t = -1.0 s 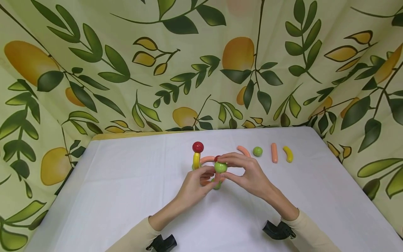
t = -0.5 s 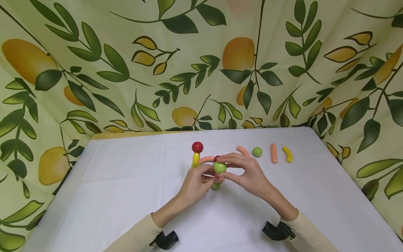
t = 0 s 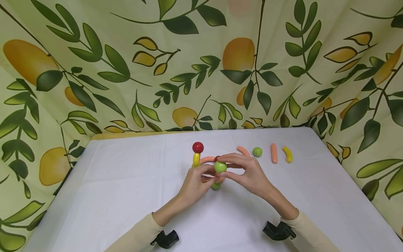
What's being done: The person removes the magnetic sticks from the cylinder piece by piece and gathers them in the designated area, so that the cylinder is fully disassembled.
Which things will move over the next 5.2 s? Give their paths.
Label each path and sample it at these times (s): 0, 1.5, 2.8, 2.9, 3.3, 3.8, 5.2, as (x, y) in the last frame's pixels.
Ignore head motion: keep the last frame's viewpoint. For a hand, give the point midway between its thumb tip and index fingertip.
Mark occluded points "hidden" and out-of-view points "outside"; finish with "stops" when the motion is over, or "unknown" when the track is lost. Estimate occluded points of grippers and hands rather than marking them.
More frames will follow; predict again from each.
green magnetic ball: (220, 167) (240, 156) (287, 169) (287, 169) (287, 170) (291, 171) (291, 171)
left hand: (223, 176) (223, 176) (222, 175) (222, 175) (221, 175) (222, 175) (213, 183)
right hand: (222, 169) (243, 155) (290, 168) (290, 168) (291, 167) (292, 166) (256, 163)

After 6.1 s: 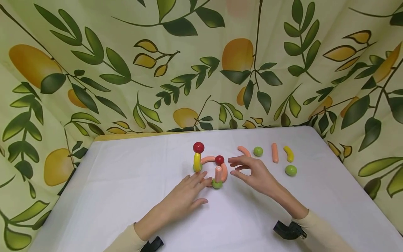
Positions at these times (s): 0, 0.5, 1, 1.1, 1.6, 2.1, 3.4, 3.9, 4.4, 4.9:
straight pink magnetic stick: (219, 174) (218, 174) (218, 174) (218, 174) (219, 173) (221, 172) (239, 164) (261, 168) stops
left hand: (212, 193) (213, 198) (216, 201) stops
right hand: (232, 169) (220, 174) (217, 175) (217, 175) (218, 175) (221, 171) (242, 160) (262, 164) (266, 166) (266, 165)

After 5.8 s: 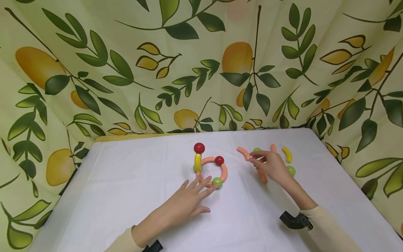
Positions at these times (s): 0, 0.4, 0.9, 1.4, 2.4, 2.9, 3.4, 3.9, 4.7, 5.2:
curved yellow magnetic stick: (198, 162) (198, 162) (198, 162) (198, 162) (203, 179) (206, 182) (208, 182) (213, 181) (215, 180) (215, 178)
large red magnetic ball: (199, 148) (199, 148) (199, 148) (199, 148) (204, 162) (206, 167) stops
pink magnetic ring with balls: (212, 172) (212, 172) (211, 171) (211, 172) (216, 178) stops
left hand: (216, 199) (212, 184) (202, 147) (201, 146) (207, 162) (209, 167) (209, 167) (211, 169) (214, 167) (214, 167)
right hand: (253, 159) (238, 163) (221, 169) (215, 170) (220, 176) (221, 177) (227, 168) (223, 172) (215, 183) (217, 181)

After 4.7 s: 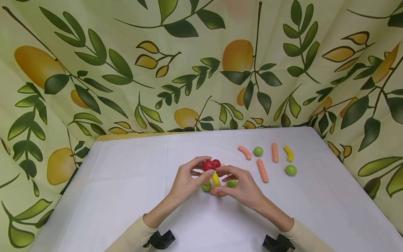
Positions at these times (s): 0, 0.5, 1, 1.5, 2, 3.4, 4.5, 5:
curved yellow magnetic stick: (215, 180) (215, 177) (218, 176) (219, 179) (221, 177) (269, 168) (279, 178) (281, 179)
right hand: (216, 182) (217, 181) (220, 179) (222, 180) (224, 178) (275, 165) (285, 180) (288, 175)

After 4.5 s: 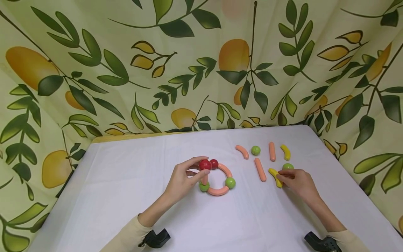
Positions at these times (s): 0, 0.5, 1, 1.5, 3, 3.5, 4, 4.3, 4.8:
large red magnetic ball: (205, 165) (204, 165) (203, 165) (203, 165) (204, 165) (205, 165) (205, 165) (206, 165) (214, 159)
left hand: (211, 167) (210, 166) (208, 167) (206, 170) (208, 182) stops
right hand: (283, 179) (285, 173) (276, 169) (266, 166) (223, 164) (208, 168) (206, 168) (206, 167) (216, 159)

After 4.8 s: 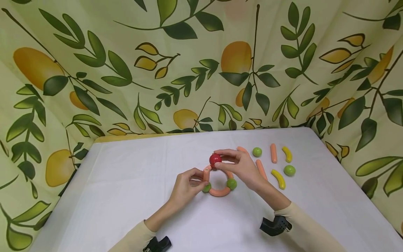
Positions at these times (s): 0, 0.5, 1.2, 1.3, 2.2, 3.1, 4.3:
large red magnetic ball: (215, 160) (239, 156) (283, 171) (290, 173) (301, 182) hidden (302, 182)
right hand: (217, 159) (241, 156) (286, 171) (291, 174) (303, 184) (285, 170) (212, 171)

